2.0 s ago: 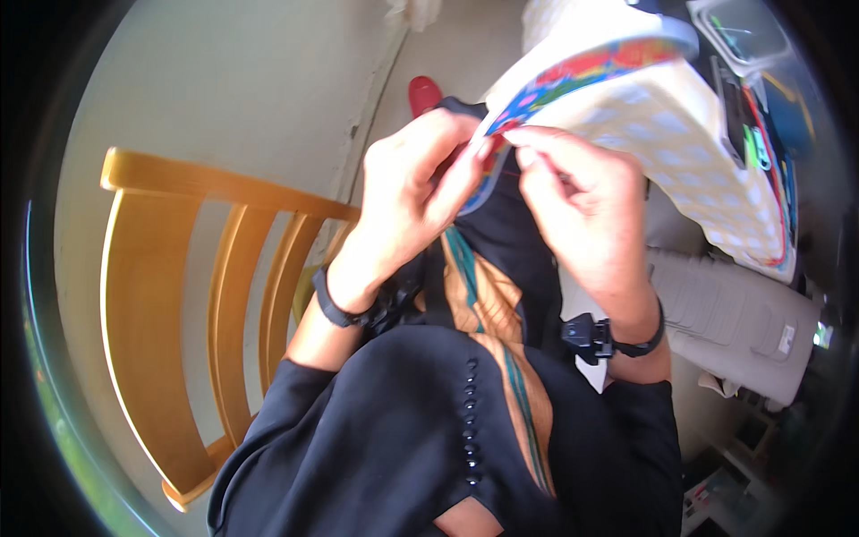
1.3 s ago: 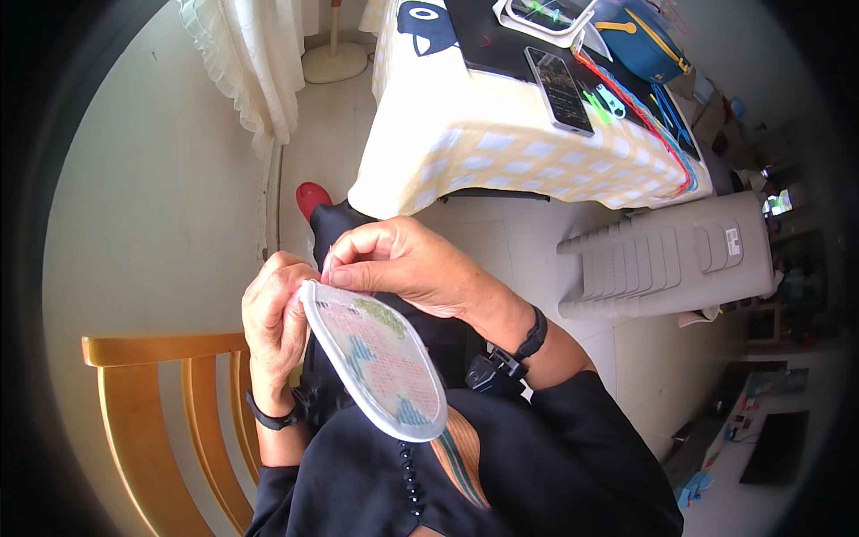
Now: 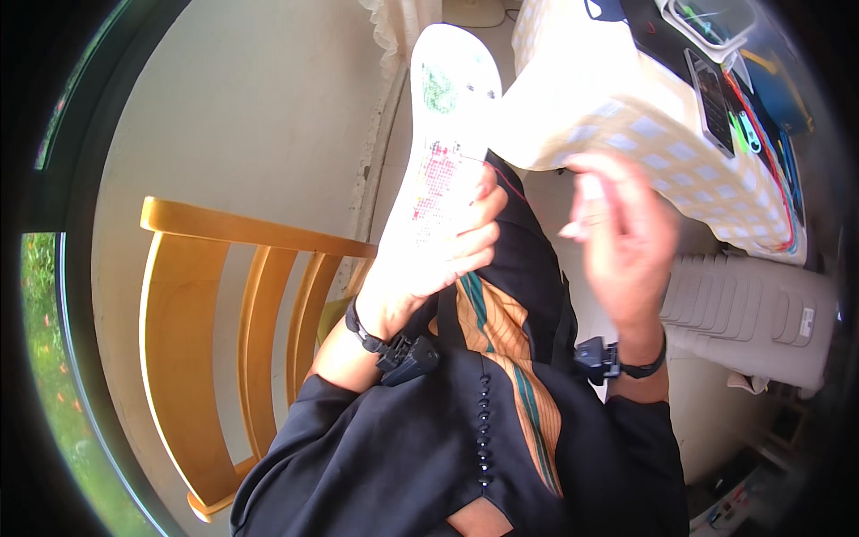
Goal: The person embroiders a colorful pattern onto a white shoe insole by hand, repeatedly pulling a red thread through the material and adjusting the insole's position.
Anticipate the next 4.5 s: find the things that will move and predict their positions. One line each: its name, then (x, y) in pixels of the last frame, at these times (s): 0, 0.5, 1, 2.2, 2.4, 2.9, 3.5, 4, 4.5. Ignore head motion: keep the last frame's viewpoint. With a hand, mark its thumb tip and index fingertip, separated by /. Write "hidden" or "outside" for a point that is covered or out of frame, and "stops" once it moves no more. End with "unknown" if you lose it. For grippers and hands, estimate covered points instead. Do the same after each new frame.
embroidered shoe insole: (446, 134) (452, 150) (455, 151) (504, 133) (480, 130) (408, 115) (503, 132) (512, 126) (543, 203)
needle with red thread: (569, 164) (477, 162) (481, 163) (489, 172) (628, 173) (746, 255) (501, 167) (500, 167) (491, 168)
left hand: (440, 164)/(469, 196) (446, 164)/(479, 199) (449, 167)/(475, 199) (469, 155)/(480, 174) (448, 145)/(463, 162) (385, 135)/(404, 134) (459, 158)/(476, 166) (477, 167)/(480, 174) (475, 191)/(473, 185)
right hand: (591, 182)/(581, 159) (515, 186)/(497, 165) (519, 191)/(509, 172) (537, 172)/(532, 155) (698, 151)/(676, 127) (777, 248)/(778, 242) (535, 192)/(520, 166) (537, 192)/(521, 167) (540, 152)/(526, 160)

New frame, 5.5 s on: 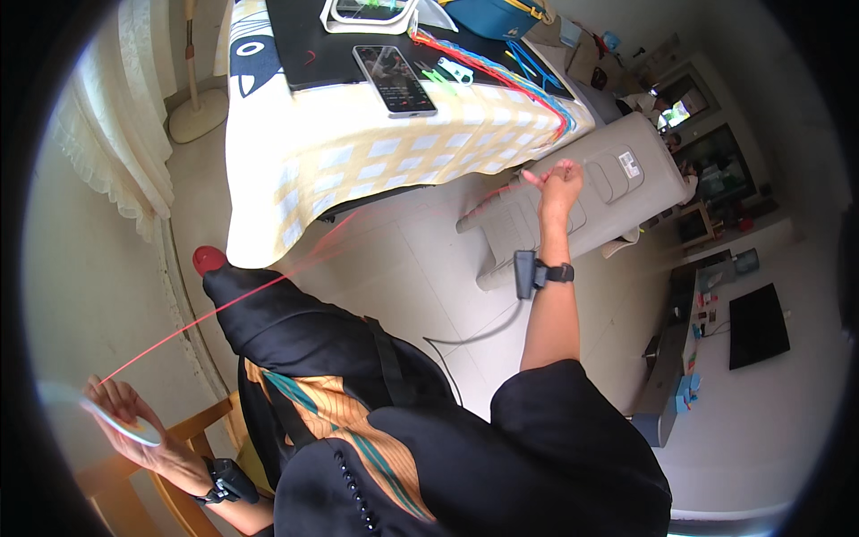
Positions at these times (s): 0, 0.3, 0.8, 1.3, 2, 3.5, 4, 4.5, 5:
embroidered shoe insole: (105, 413) (137, 329) (170, 325) (166, 328) (193, 279) (181, 297) (186, 295) (212, 271) (250, 376)
needle with red thread: (553, 166) (423, 150) (183, 341) (174, 344) (196, 322) (202, 316) (204, 318) (201, 315) (210, 340)
left hand: (96, 392)/(107, 392) (142, 350)/(159, 341) (176, 335)/(212, 345) (177, 332)/(199, 351) (184, 317)/(204, 324) (174, 332)/(194, 335) (179, 329)/(199, 335) (216, 324)/(214, 338) (203, 348)/(205, 354)
right hand: (548, 154)/(548, 155) (418, 150)/(410, 145) (212, 335)/(186, 332) (206, 341)/(185, 339) (218, 319)/(199, 305) (235, 316)/(209, 309) (239, 311)/(211, 307) (225, 320)/(216, 308) (217, 334)/(209, 340)

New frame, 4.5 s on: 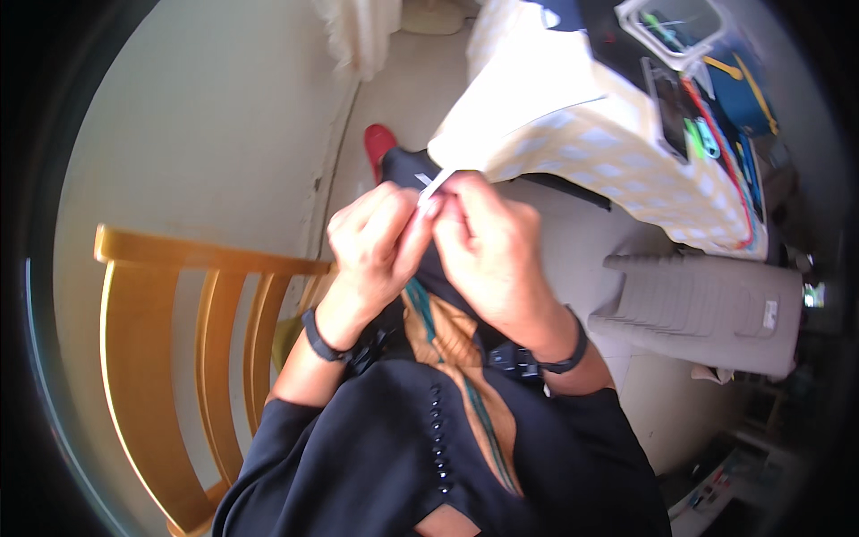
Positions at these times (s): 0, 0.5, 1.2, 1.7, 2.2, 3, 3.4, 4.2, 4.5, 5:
embroidered shoe insole: (463, 150) (426, 267) (241, 143) (308, 157) (369, 171) (380, 162) (427, 150) (398, 155) (394, 151) (364, 147)
needle with red thread: (425, 180) (418, 208) (704, 237) (538, 143) (387, 201) (391, 195) (413, 189) (662, 209) (672, 239) (685, 232)
left hand: (429, 199)/(417, 209) (398, 210)/(390, 216) (243, 161)/(262, 163) (318, 174)/(332, 197) (376, 198)/(396, 227) (371, 176)/(390, 218) (395, 168)/(399, 204) (365, 165)/(381, 181) (365, 162)/(378, 178) (335, 160)/(348, 178)
right hand: (447, 203)/(449, 185) (434, 209)/(413, 207) (726, 234)/(718, 229) (552, 167)/(557, 151) (421, 222)/(415, 209) (428, 210)/(412, 194) (455, 179)/(459, 153) (693, 204)/(685, 181) (694, 231)/(688, 214) (705, 224)/(702, 206)

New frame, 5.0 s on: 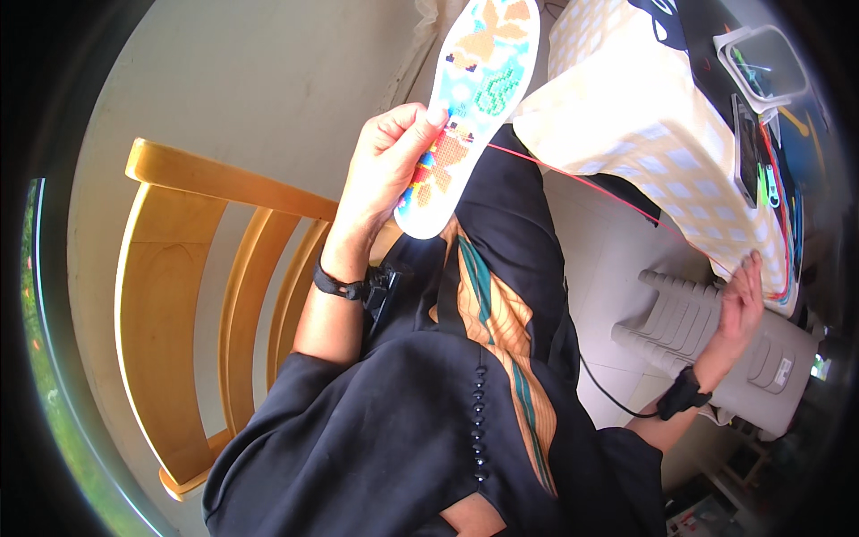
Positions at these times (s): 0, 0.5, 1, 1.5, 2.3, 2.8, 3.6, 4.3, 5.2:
embroidered shoe insole: (472, 110) (485, 102) (536, 130) (548, 138) (549, 231) (379, 86) (474, 124) (485, 132) (526, 141)
needle with red thread: (735, 271) (730, 257) (544, 168) (541, 173) (703, 248) (742, 274) (498, 154) (503, 158) hidden
left hand: (439, 115)/(446, 138) (452, 110)/(466, 134) (507, 144)/(504, 173) (523, 158)/(503, 183) (507, 208)/(493, 213) (368, 96)/(387, 127) (463, 141)/(496, 179) (474, 121)/(495, 173) (353, 288)/(365, 260)
right hand: (755, 269)/(756, 251) (748, 251)/(752, 242) (568, 199)/(564, 171) (571, 200)/(565, 175) (571, 200)/(548, 199) (768, 284)/(768, 276) (539, 175)/(526, 148) (536, 177)/(519, 159) (559, 153)/(554, 129)

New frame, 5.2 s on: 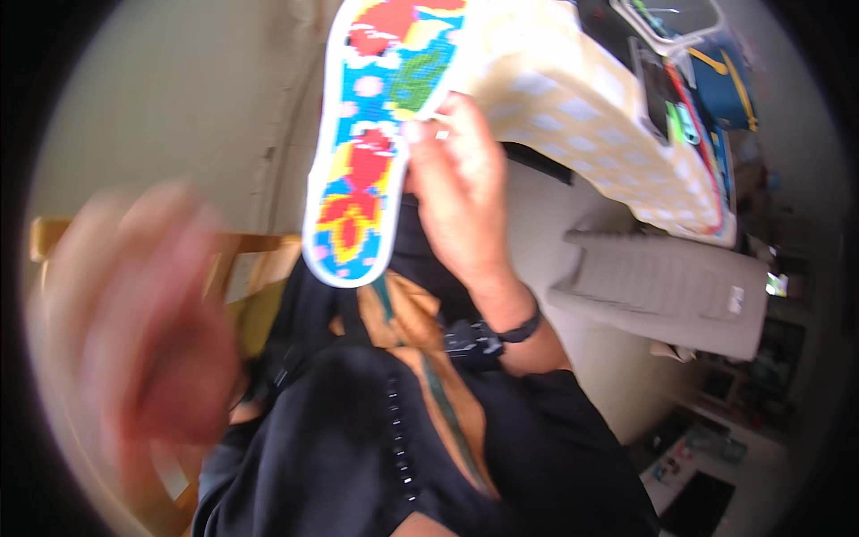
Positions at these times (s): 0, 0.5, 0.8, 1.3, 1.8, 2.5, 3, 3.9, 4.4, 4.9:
embroidered shoe insole: (376, 121) (383, 111) (390, 103) (427, 89) (385, 94) (372, 99) (248, 86) (307, 93) (330, 85) (425, 122)
needle with red thread: hidden hidden hidden hidden (371, 139) (354, 136) (701, 169) (326, 131) (337, 132) (397, 122)
right hand: (413, 125)/(407, 102) (415, 119)/(406, 101) (419, 110)/(410, 93) (464, 104)/(454, 80) (397, 150)/(391, 130) (385, 138)/(378, 131) (728, 169)/(729, 167) (374, 151)/(347, 118) (379, 162)/(353, 130) (423, 101)/(408, 104)

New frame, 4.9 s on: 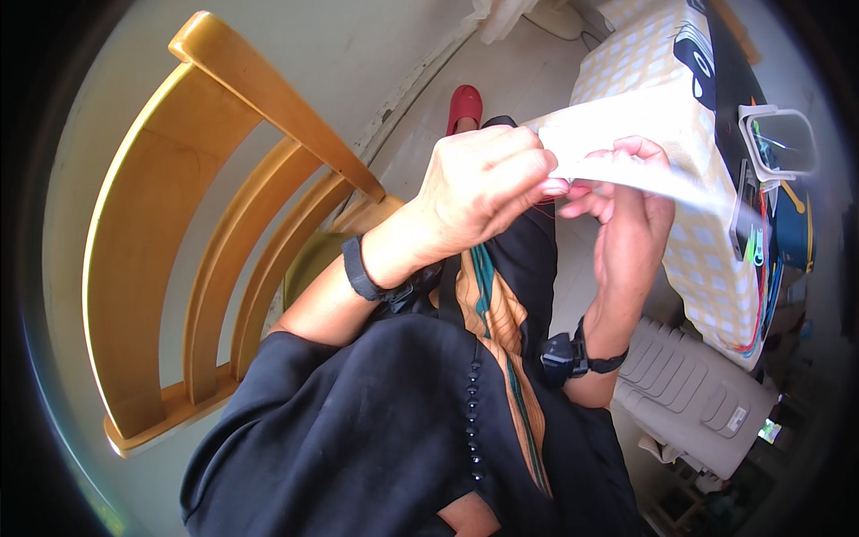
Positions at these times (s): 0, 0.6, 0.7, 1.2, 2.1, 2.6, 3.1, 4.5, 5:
embroidered shoe insole: (617, 170) (595, 186) (572, 154) (366, 22) (516, 111) (566, 129) (569, 119) (573, 115) (576, 121)
needle with red thread: (594, 158) (634, 178) (640, 181) (698, 324) (534, 136) (544, 138) (553, 141) (570, 146) (569, 148)
left hand: (551, 183)/(544, 168) (538, 168)/(542, 181) (528, 151)/(547, 160) (372, 34)/(382, 63) (508, 118)/(531, 169) (532, 127)/(555, 143) (543, 125)/(553, 150) (535, 117)/(543, 147) (542, 131)/(542, 157)
right hand: (613, 152)/(597, 147) (645, 174)/(632, 161) (676, 197)/(667, 181) (720, 322)/(720, 319) (568, 167)/(559, 143) (573, 172)/(576, 159) (557, 162)/(567, 140) (588, 185)/(591, 159) (592, 180)/(590, 155)

